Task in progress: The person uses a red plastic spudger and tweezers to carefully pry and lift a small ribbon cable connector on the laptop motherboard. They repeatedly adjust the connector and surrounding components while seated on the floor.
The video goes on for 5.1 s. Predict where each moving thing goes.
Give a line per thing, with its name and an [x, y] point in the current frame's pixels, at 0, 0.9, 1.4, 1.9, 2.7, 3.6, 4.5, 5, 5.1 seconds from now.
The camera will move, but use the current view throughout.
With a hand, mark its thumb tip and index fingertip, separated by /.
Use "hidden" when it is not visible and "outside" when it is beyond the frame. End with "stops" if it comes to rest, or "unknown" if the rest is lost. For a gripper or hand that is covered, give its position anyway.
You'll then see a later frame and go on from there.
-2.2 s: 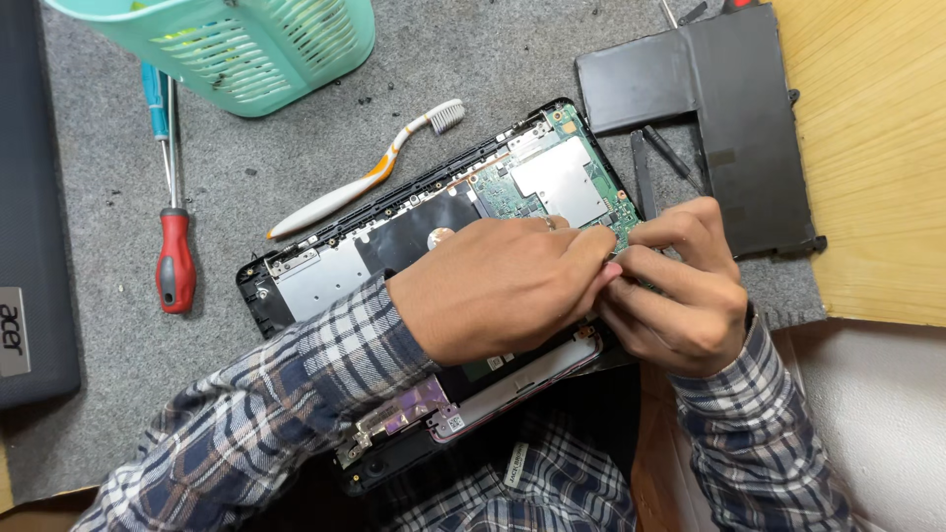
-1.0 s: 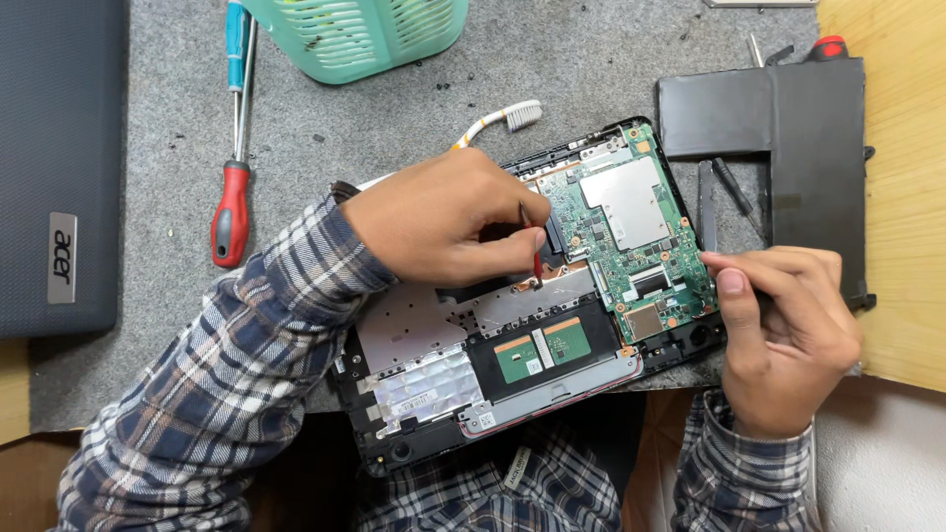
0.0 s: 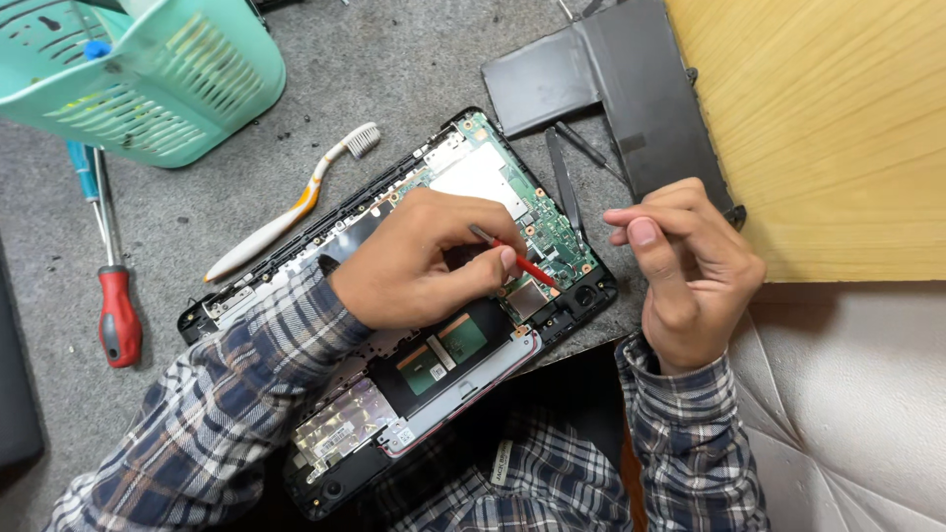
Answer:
thin red precision screwdriver: [523, 263] [552, 244] [549, 245] [549, 247] [547, 246] [570, 259] [625, 251] [638, 249] [637, 243]
left hand: [517, 253]/[516, 273] [544, 241]/[551, 251] [541, 246]/[556, 251] [540, 248]/[554, 254] [535, 249]/[553, 249] [565, 269]/[551, 258] [669, 277]/[685, 255] [651, 243]/[655, 255] [652, 242]/[654, 241]
right hand: [640, 215]/[613, 215] [663, 217]/[638, 219] [642, 232]/[627, 236] [605, 271]/[591, 254] [607, 261]/[593, 255] [609, 256]/[597, 255] [609, 259]/[604, 251] [599, 239]/[626, 246] [614, 246]/[625, 266]

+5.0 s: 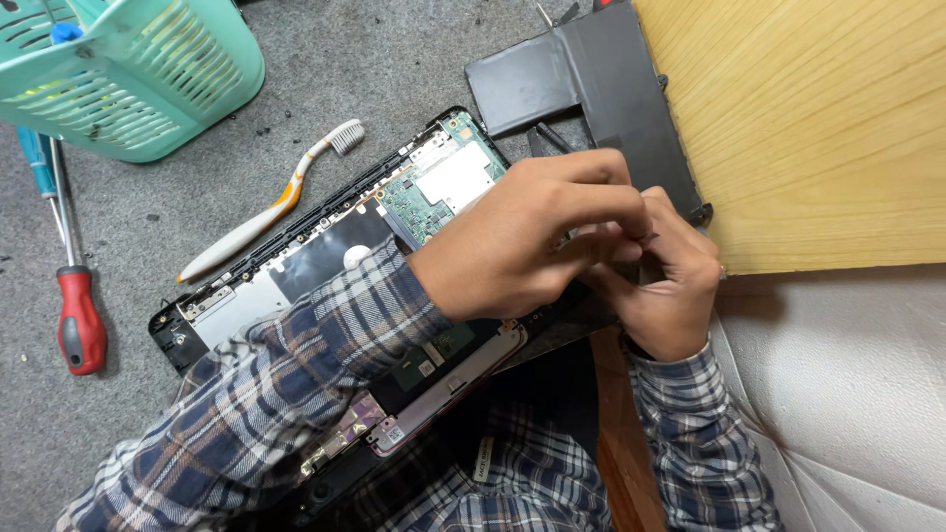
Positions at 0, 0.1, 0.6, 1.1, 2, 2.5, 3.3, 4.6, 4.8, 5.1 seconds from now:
thin red precision screwdriver: [613, 244] [612, 238] [610, 243] [608, 248] [597, 234] [608, 242] [604, 242] [352, 222] [352, 235] [353, 266]
black tweezers: [535, 143] [535, 143] [535, 143] [535, 143] [535, 143] [535, 143] [535, 143] [544, 177] stops
left hand: [627, 236]/[631, 247] [628, 236]/[629, 235] [645, 257]/[637, 252] [652, 266]/[617, 247] [645, 244]/[595, 225] [606, 242]/[571, 244] [609, 258]/[573, 246] [356, 206]/[338, 237] [356, 226]/[346, 242] [366, 263]/[352, 267]
right hand: [577, 236]/[601, 243] [590, 242]/[601, 261] [597, 235]/[595, 239] [590, 244]/[627, 266] [587, 243]/[599, 250] [597, 232]/[610, 254] [597, 232]/[605, 260] [572, 208]/[557, 200] [579, 205]/[567, 199] [586, 209]/[574, 206]

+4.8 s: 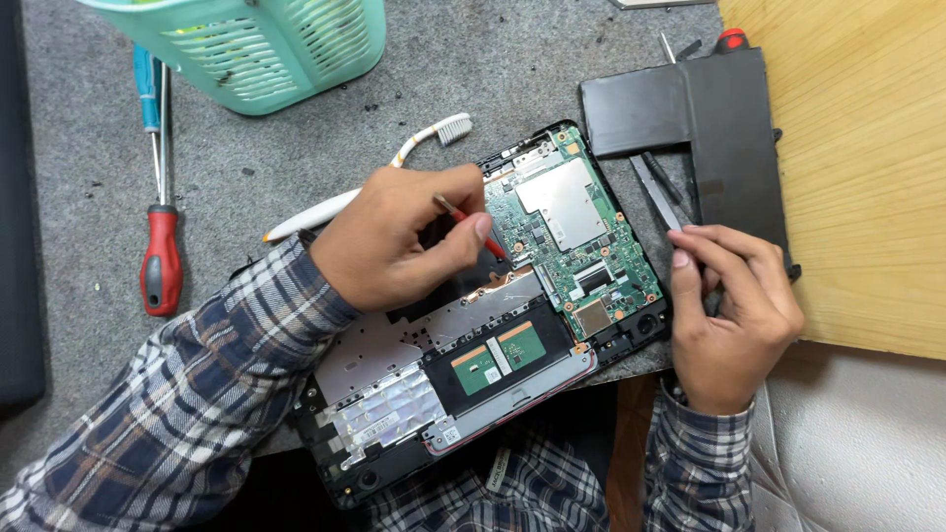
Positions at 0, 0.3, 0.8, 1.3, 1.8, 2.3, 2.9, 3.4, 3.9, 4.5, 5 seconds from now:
thin red precision screwdriver: [476, 231] [478, 264] [467, 266] [539, 247] [611, 197] [593, 185] [593, 186] [590, 181] [578, 180] [588, 183] [588, 184]
left hand: [486, 223]/[465, 237] [494, 264]/[473, 264] [478, 291]/[464, 282] [539, 249]/[536, 249] [610, 192]/[598, 200] [590, 174]/[580, 187] [591, 178]/[582, 190] [591, 169]/[580, 186] [579, 164]/[560, 181] [589, 170]/[577, 189] [590, 169]/[575, 192]
right hand: [690, 242]/[679, 234] [696, 247]/[685, 242] [697, 249]/[685, 240] [695, 242]/[680, 238] [695, 244]/[683, 229] [661, 252]/[651, 220] [654, 252]/[644, 217] [648, 249]/[641, 210] [643, 249]/[637, 214] stops

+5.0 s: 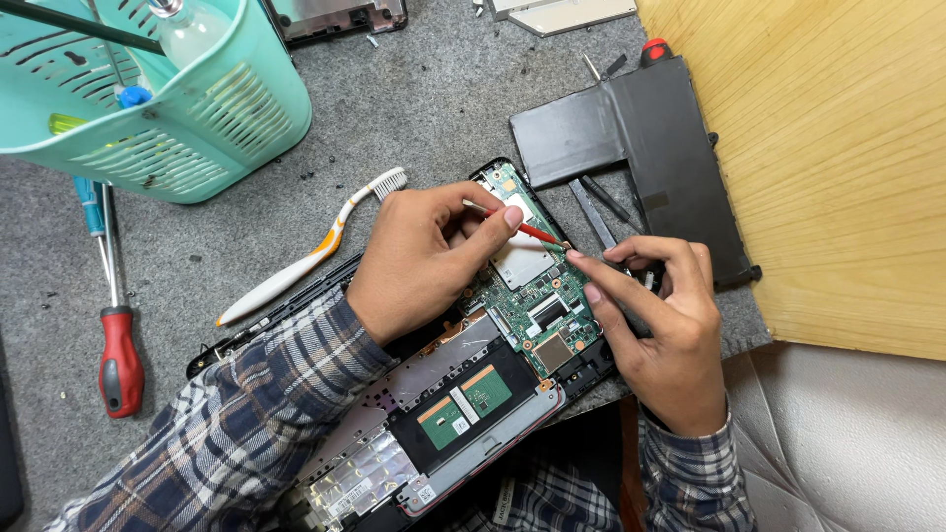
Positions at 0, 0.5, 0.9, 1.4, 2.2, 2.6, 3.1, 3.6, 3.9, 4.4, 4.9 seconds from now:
thin red precision screwdriver: [520, 226] [520, 222] [519, 223] [519, 225] [524, 227] [546, 223] [580, 216] [614, 210] [622, 202] stops
left hand: [518, 212]/[511, 234] [516, 209]/[510, 229] [517, 208]/[507, 230] [516, 212]/[506, 231] [520, 219]/[508, 231] [583, 223]/[553, 223] [601, 217]/[588, 203] [615, 240]/[619, 214] [639, 221]/[636, 215] [621, 219]/[664, 193] [642, 226]/[624, 201]
right hand: [593, 281]/[574, 252] [588, 280]/[575, 245] [588, 278]/[576, 244] [589, 279]/[580, 244] [588, 281]/[578, 240] [599, 277]/[588, 249] [585, 231]/[599, 255] [585, 226]/[595, 235] [581, 225]/[582, 216] [575, 220]/[610, 241] [578, 220]/[612, 241]

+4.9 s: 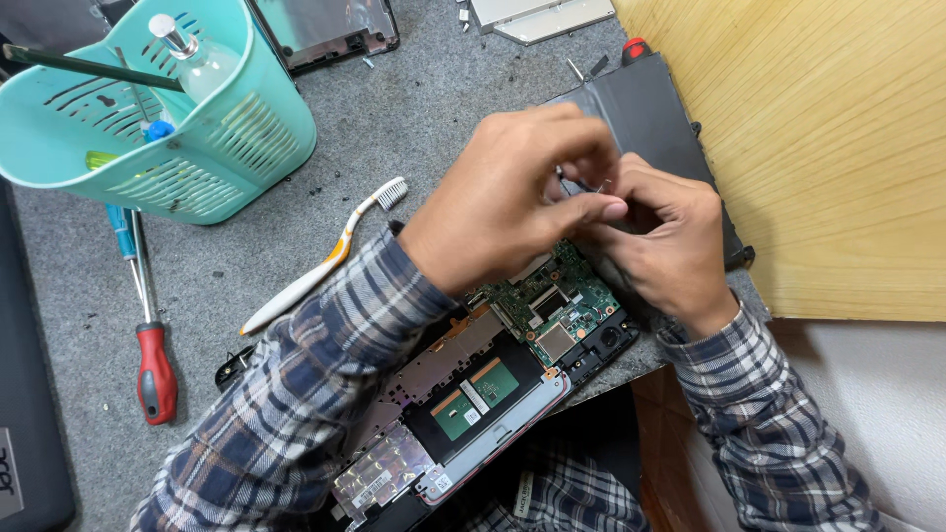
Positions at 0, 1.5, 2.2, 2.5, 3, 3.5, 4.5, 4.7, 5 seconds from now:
thin red precision screwdriver: [599, 189] [599, 200] [599, 200] hidden hidden hidden [600, 212] [611, 197] hidden
left hand: [623, 212]/[602, 190] [603, 206]/[555, 202] [599, 220]/[570, 213] [627, 216]/[565, 209] [606, 227]/[574, 223] [606, 224]/[576, 214] [613, 224]/[567, 209] [601, 218]/[581, 206] [611, 231]/[578, 218]
right hand: [565, 211]/[599, 229] [572, 210]/[603, 240] [577, 220]/[597, 236] [594, 211]/[617, 251] [588, 213]/[611, 253] [576, 220]/[596, 238] [584, 207]/[610, 249] [582, 214]/[602, 226] [577, 212]/[586, 230]

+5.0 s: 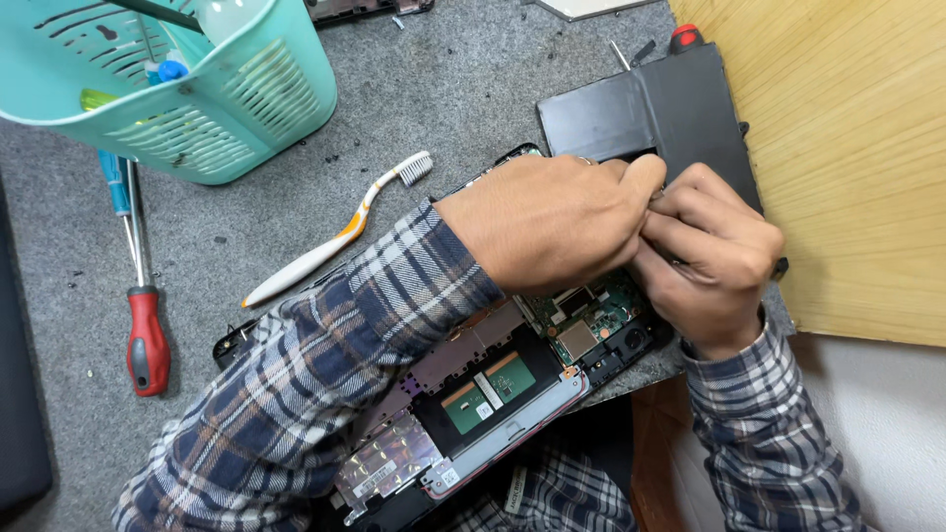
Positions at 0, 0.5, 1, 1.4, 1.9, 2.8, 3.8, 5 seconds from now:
thin red precision screwdriver: hidden hidden hidden hidden hidden hidden [412, 309] [487, 155]
left hand: [653, 229]/[618, 212] [647, 212]/[615, 212] [638, 229]/[610, 205] [654, 211]/[610, 200] [627, 210]/[611, 212] [635, 233]/[609, 215] [406, 315]/[415, 310] [482, 141]/[482, 180]
right hand: [619, 205]/[627, 226] [619, 215]/[643, 230] [649, 206]/[653, 256] [632, 202]/[662, 243] [630, 207]/[662, 265] [625, 220]/[658, 270] [589, 220]/[611, 251] [542, 204]/[534, 165]

